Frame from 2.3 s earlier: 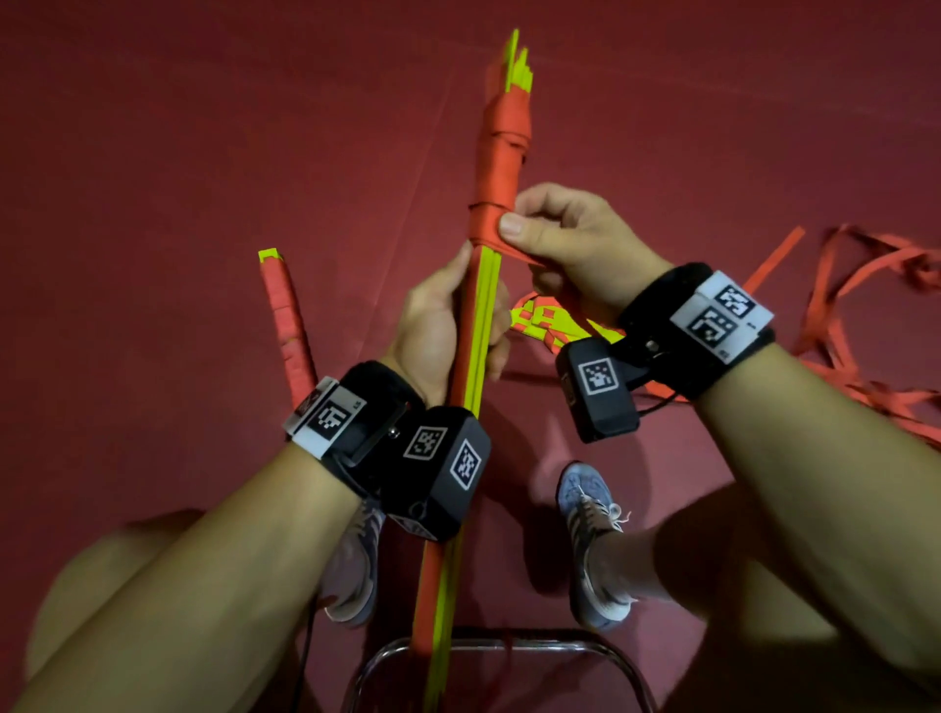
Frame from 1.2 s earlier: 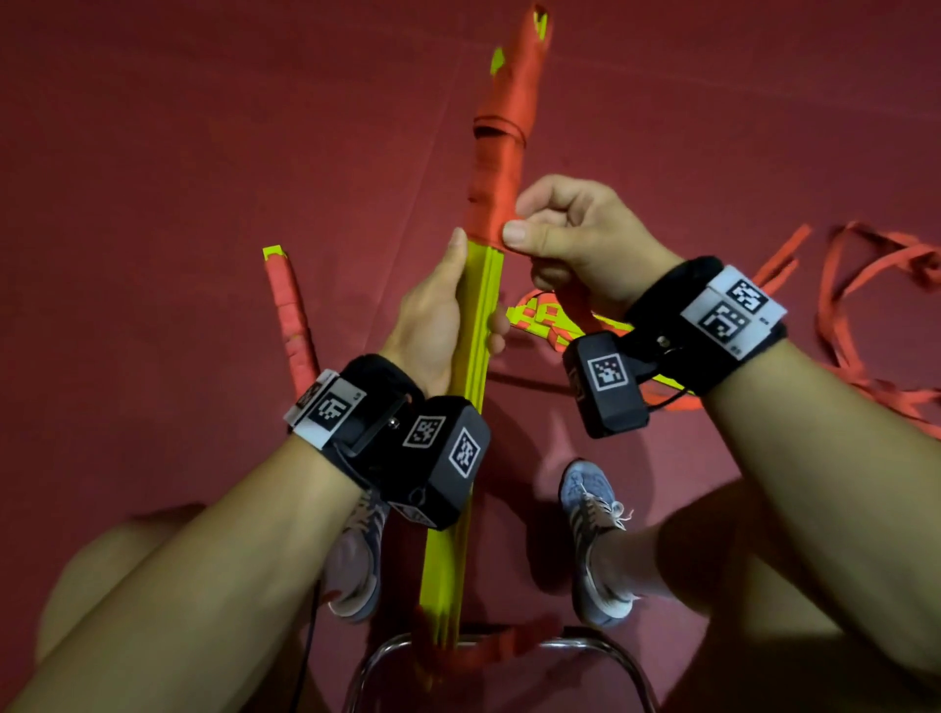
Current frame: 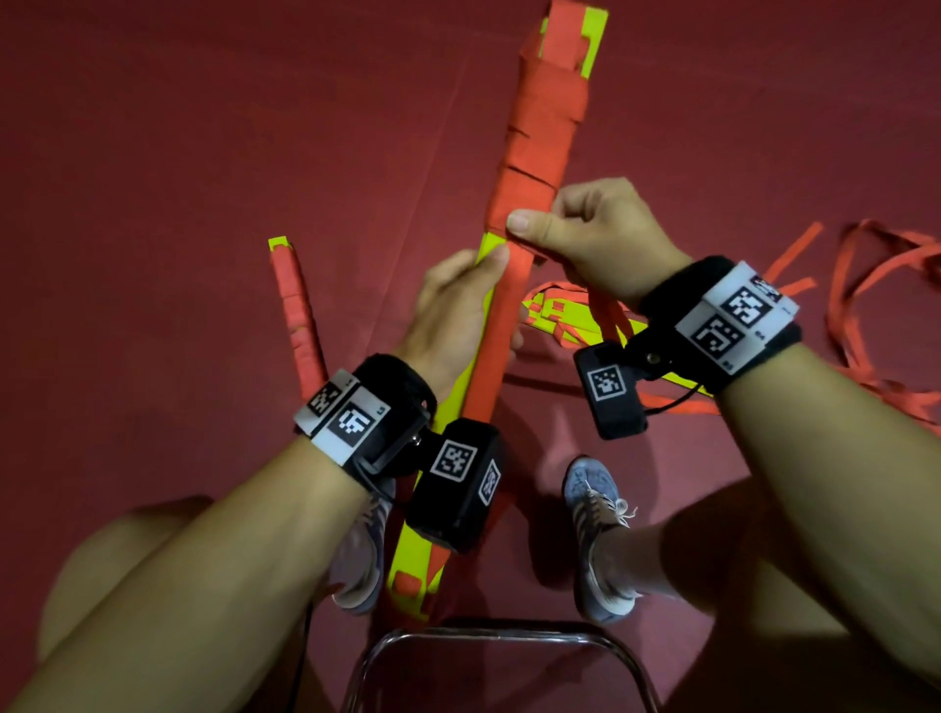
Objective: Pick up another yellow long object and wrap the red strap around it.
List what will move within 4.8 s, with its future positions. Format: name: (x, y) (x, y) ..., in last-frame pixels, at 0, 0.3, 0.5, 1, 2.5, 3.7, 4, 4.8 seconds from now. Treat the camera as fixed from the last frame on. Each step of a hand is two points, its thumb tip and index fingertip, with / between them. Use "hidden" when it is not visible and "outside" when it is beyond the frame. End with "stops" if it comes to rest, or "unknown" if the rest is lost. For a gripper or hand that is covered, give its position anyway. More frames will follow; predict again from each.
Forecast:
bundle of long yellow slats: (496, 301) (487, 294) (489, 295) (486, 318) (469, 290) (473, 295) (469, 286) (495, 291)
red strap: (522, 213) (516, 210) (528, 211) (503, 220) (502, 208) (488, 210) (493, 213) (508, 210)
left hand: (505, 247)/(516, 277) (482, 230)/(500, 265) (485, 232)/(514, 288) (477, 248)/(508, 315) (458, 228)/(492, 277) (477, 243)/(504, 259) (468, 240)/(497, 278) (491, 247)/(516, 288)
right hand: (509, 216)/(554, 249) (533, 213)/(547, 247) (541, 220)/(562, 236) (501, 222)/(505, 218) (525, 218)/(543, 237) (499, 204)/(520, 236) (510, 225)/(529, 237) (489, 219)/(535, 230)

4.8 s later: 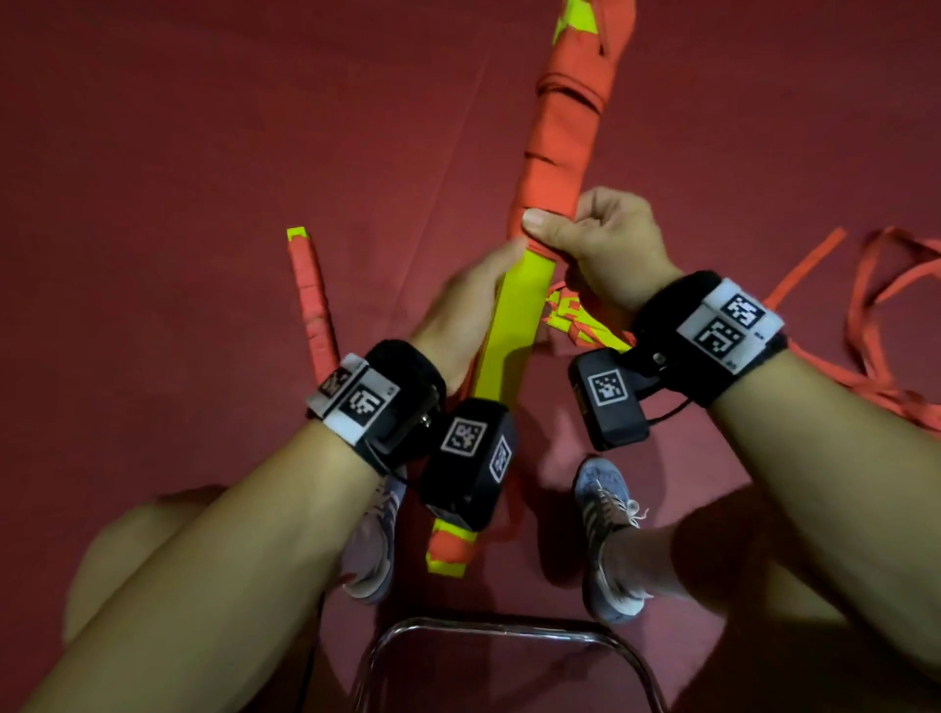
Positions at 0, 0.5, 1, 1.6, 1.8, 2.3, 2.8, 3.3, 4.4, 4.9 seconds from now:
bundle of long yellow slats: (523, 287) (507, 286) (507, 292) (514, 291) (509, 294) (504, 293) (526, 280) (502, 280) (498, 297) (499, 300)
red strap: (541, 206) (535, 220) (527, 221) (530, 216) (520, 228) (526, 229) (545, 206) (527, 214) (514, 237) (515, 223)
left hand: (522, 243)/(545, 285) (498, 242)/(527, 278) (500, 246)/(527, 304) (516, 257)/(530, 284) (508, 250)/(524, 285) (492, 242)/(523, 301) (519, 227)/(547, 277) (492, 214)/(523, 269) (477, 227)/(514, 288) (497, 246)/(521, 292)
right hand: (521, 215)/(567, 228) (555, 226)/(586, 239) (524, 227)/(549, 229) (518, 223)/(560, 250) (525, 228)/(558, 260) (529, 232)/(561, 238) (514, 215)/(551, 251) (539, 214)/(577, 235) (520, 241)/(556, 264) (511, 228)/(527, 249)

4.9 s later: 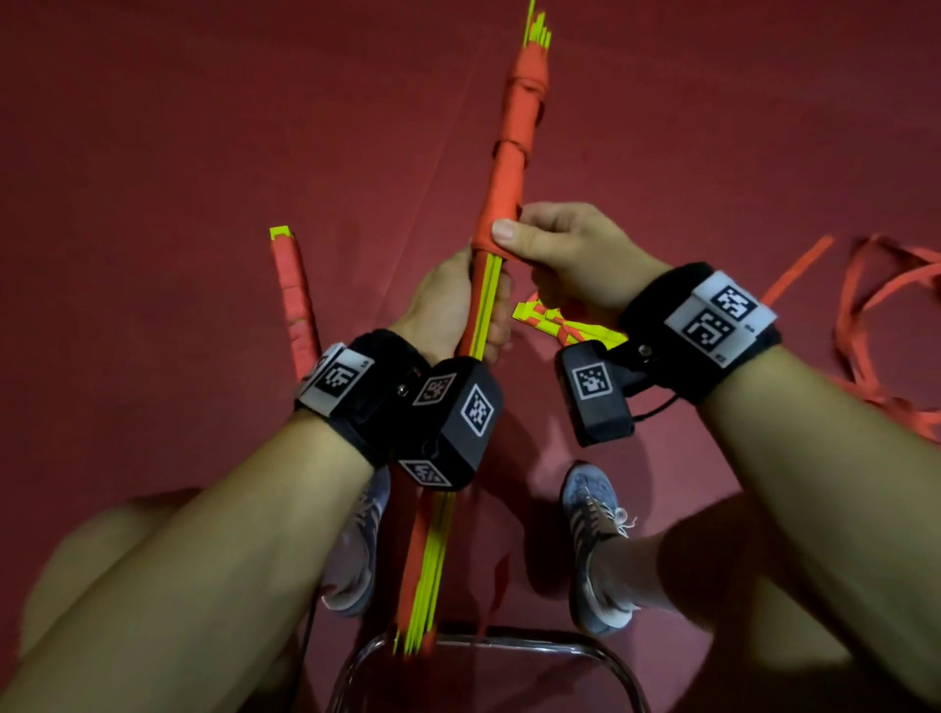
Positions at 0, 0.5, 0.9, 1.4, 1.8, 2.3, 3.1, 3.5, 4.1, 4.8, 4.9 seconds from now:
bundle of long yellow slats: (481, 301) (497, 282) (491, 278) (489, 274) (481, 282) (492, 283) (478, 276) (479, 291) (481, 269) (483, 287) (483, 291)
red strap: (497, 221) (515, 215) (501, 214) (497, 215) (491, 216) (512, 214) (500, 214) (490, 226) (491, 211) (495, 225) (494, 234)
left hand: (480, 245)/(504, 293) (483, 219)/(514, 272) (470, 214)/(507, 262) (483, 212)/(501, 238) (466, 210)/(502, 261) (477, 210)/(524, 275) (450, 184)/(490, 255) (490, 240)/(515, 277) (451, 193)/(502, 253) (464, 209)/(503, 266) (479, 227)/(509, 279)
right hand: (493, 226)/(510, 247) (488, 223)/(548, 217) (498, 216)/(538, 229) (507, 220)/(530, 245) (501, 223)/(537, 233) (479, 235)/(498, 241) (516, 211)/(559, 241) (464, 232)/(490, 247) (496, 208)/(531, 231) (489, 220)/(519, 215) (484, 227)/(491, 214)

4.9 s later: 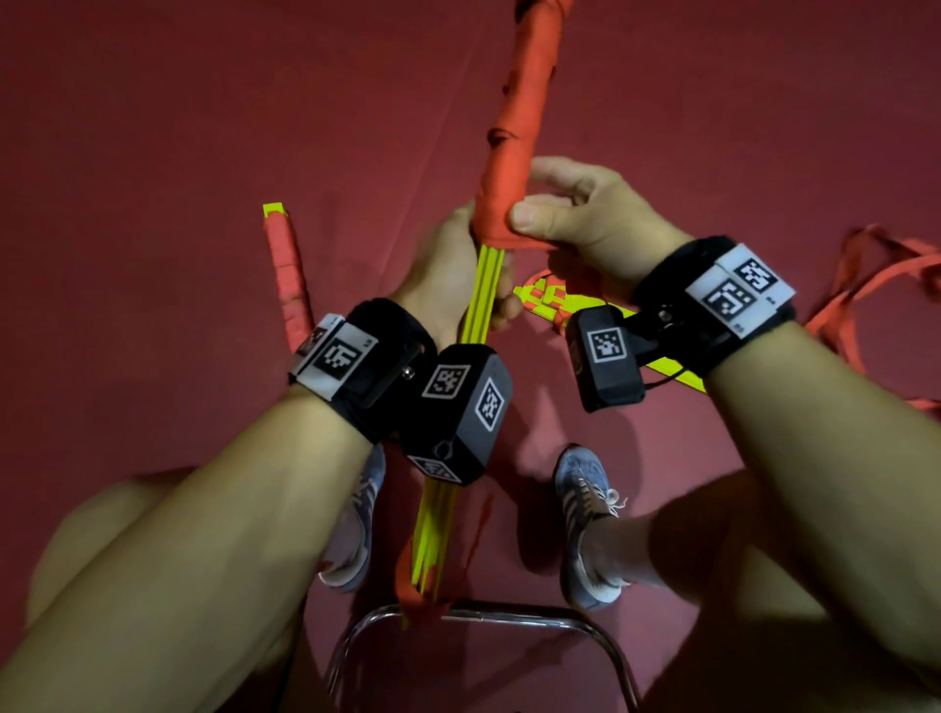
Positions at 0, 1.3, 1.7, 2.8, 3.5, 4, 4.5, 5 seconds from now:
bundle of long yellow slats: (487, 272) (497, 274) (487, 274) (483, 258) (478, 266) (496, 299) (510, 275) (488, 269)
red strap: (500, 213) (518, 217) (505, 211) (509, 203) (504, 217) (503, 243) (531, 207) (505, 211)
left hand: (484, 206)/(514, 260) (502, 200)/(517, 262) (514, 218)/(528, 270) (499, 182)/(512, 224) (489, 195)/(522, 240) (469, 178)/(540, 272) (497, 176)/(563, 250) (455, 178)/(514, 237)
right hand: (493, 205)/(496, 194) (504, 191)/(511, 182) (503, 203)/(543, 191) (519, 213)/(539, 225) (512, 217)/(540, 244) (487, 250)/(502, 263) (498, 226)/(524, 239) (496, 211)/(525, 226)

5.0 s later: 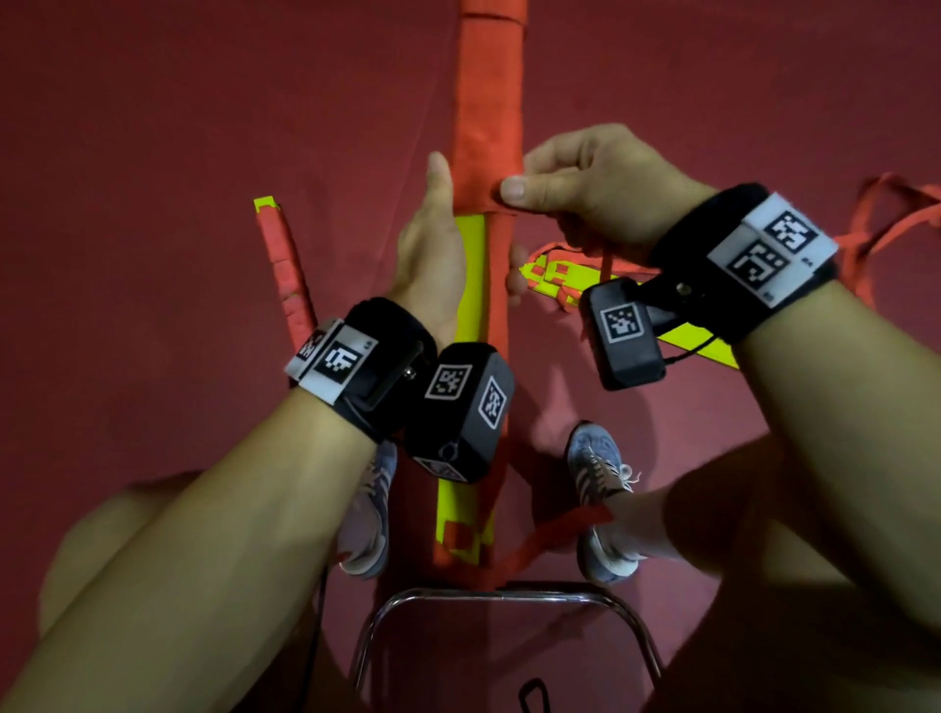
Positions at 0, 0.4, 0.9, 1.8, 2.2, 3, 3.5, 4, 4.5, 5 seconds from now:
bundle of long yellow slats: (479, 250) (507, 259) (496, 205) (502, 239) (487, 205) (542, 54) hidden hidden hidden hidden
red strap: (493, 187) (511, 171) (510, 150) (508, 163) (496, 153) outside hidden hidden hidden hidden
left hand: (438, 155)/(504, 214) (475, 163)/(540, 248) (542, 190)/(501, 206) (508, 188)/(525, 228) (535, 228)/(509, 174) outside unknown
right hand: (482, 187)/(515, 202) (482, 176)/(515, 207) (503, 135)/(533, 173) (496, 165)/(559, 194) (497, 149)/(535, 170) unknown

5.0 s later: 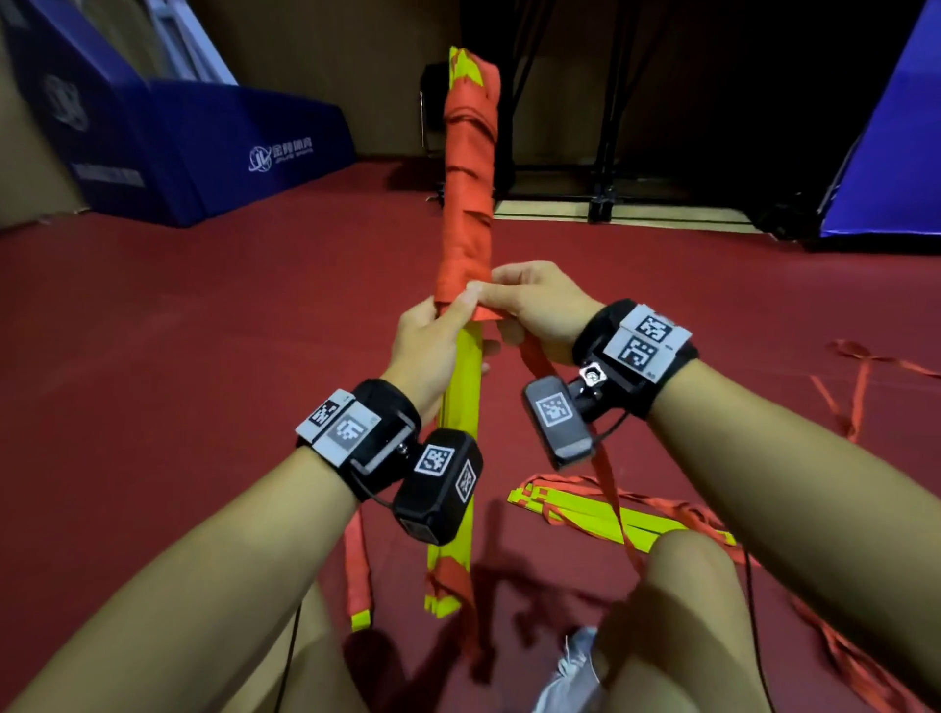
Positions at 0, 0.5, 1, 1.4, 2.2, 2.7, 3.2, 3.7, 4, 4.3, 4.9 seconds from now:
bundle of long yellow slats: (465, 338) (445, 340) (466, 351) (460, 357) (432, 343) (449, 363) (466, 350) (437, 340) (457, 350) (466, 356) (467, 349)
red strap: (470, 282) (480, 285) (475, 288) (467, 297) (453, 296) (453, 303) (467, 298) (443, 298) (465, 304) stops
left hand: (477, 290)/(488, 298) (445, 283)/(468, 305) (470, 294)/(506, 312) (466, 298)/(503, 321) (413, 274)/(450, 316) (428, 282)/(465, 345) (431, 300)/(482, 328) (410, 287)/(458, 330) (459, 307)/(468, 352) (477, 314)/(505, 343) (436, 306)/(480, 349)
right hand: (467, 288)/(488, 304) (507, 284)/(520, 296) (469, 305)/(482, 300) (465, 302)/(481, 307) (466, 289)/(493, 307) (455, 295)/(457, 305) (439, 301)/(476, 311) (450, 298)/(473, 316) (450, 303)/(445, 307) (448, 313)/(464, 325) (473, 301)/(485, 309)

